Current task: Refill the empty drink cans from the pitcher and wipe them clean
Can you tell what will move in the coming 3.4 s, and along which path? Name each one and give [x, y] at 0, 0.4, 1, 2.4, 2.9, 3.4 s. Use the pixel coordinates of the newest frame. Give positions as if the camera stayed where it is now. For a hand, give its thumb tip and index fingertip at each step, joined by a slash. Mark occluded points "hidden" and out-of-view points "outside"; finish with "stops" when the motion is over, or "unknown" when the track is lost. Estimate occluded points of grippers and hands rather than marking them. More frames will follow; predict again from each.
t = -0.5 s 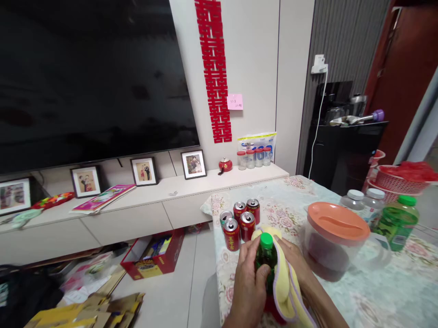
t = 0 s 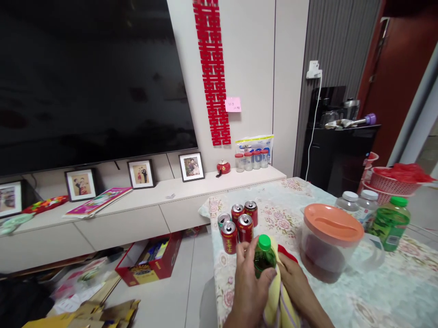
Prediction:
yellow cloth with purple trim: [278, 293] [288, 274] [290, 306] [282, 277] [263, 257] [277, 265]
green bottle with green cap: [265, 259] [268, 263] [269, 260] [265, 260] [263, 264] [261, 268]
left hand: [268, 272]/[259, 239] [272, 281]/[266, 245] [274, 275]/[261, 239] [267, 268]/[257, 238] [275, 258]/[275, 248] [273, 266]/[264, 239]
right hand: [268, 257]/[266, 263] [273, 237]/[270, 246] [267, 257]/[270, 268] [279, 240]/[273, 253] [254, 240]/[256, 243] [255, 224]/[258, 239]

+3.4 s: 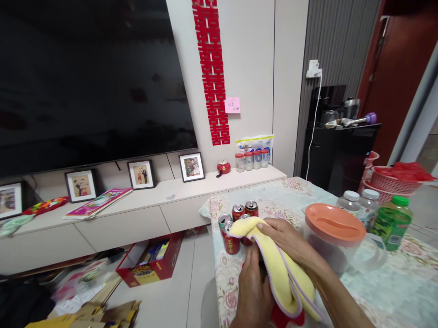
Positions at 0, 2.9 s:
left hand: [275, 268]/[265, 240] [268, 275]/[259, 240]

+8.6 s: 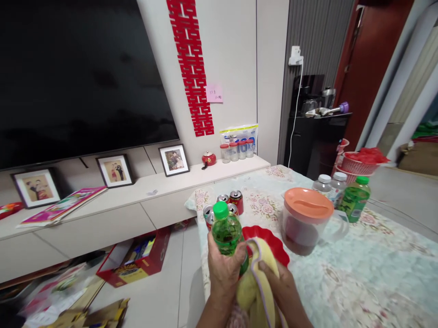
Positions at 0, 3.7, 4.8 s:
yellow cloth with purple trim: [259, 284] [298, 269] [298, 269]
green bottle with green cap: [228, 237] [339, 196] [339, 196]
red drink can with dark rim: [236, 201] [240, 202] [247, 193]
left hand: [241, 240]/[223, 224] [239, 206]/[241, 196] [247, 192]/[244, 182]
right hand: [259, 256]/[251, 262] [341, 235]/[337, 243] [356, 235]/[355, 243]

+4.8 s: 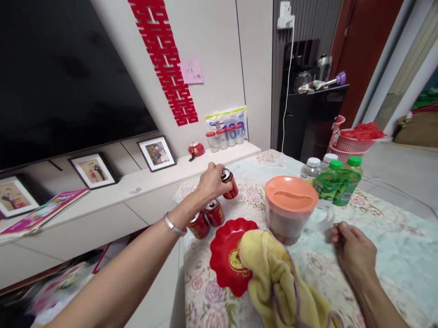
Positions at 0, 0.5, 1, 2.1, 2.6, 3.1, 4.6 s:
yellow cloth with purple trim: [277, 281] [274, 286] [352, 304] [320, 310] stops
red drink can with dark rim: [229, 185] [227, 237] [233, 244] [238, 245] stops
clear pitcher with orange lid: [289, 209] [289, 209] [289, 209] [288, 210] [285, 221] [280, 235] [264, 234]
left hand: [227, 185]/[225, 174] [230, 237]/[229, 217] [237, 244]/[232, 226] [244, 251]/[232, 227] [246, 250]/[231, 227] stops
right hand: [345, 223]/[344, 230] [284, 292]/[271, 256] [343, 270]/[337, 268] [320, 202]/[332, 221] unknown

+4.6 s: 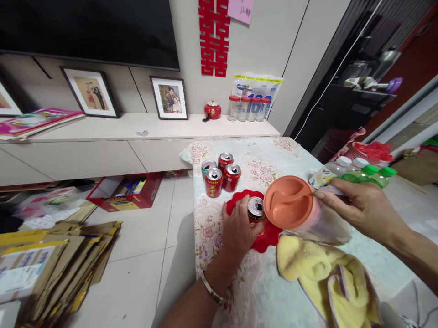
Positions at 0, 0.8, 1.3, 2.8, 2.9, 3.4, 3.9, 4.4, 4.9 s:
right hand: [317, 194]/[334, 207] [313, 192]/[333, 204] [312, 191]/[335, 202] stops

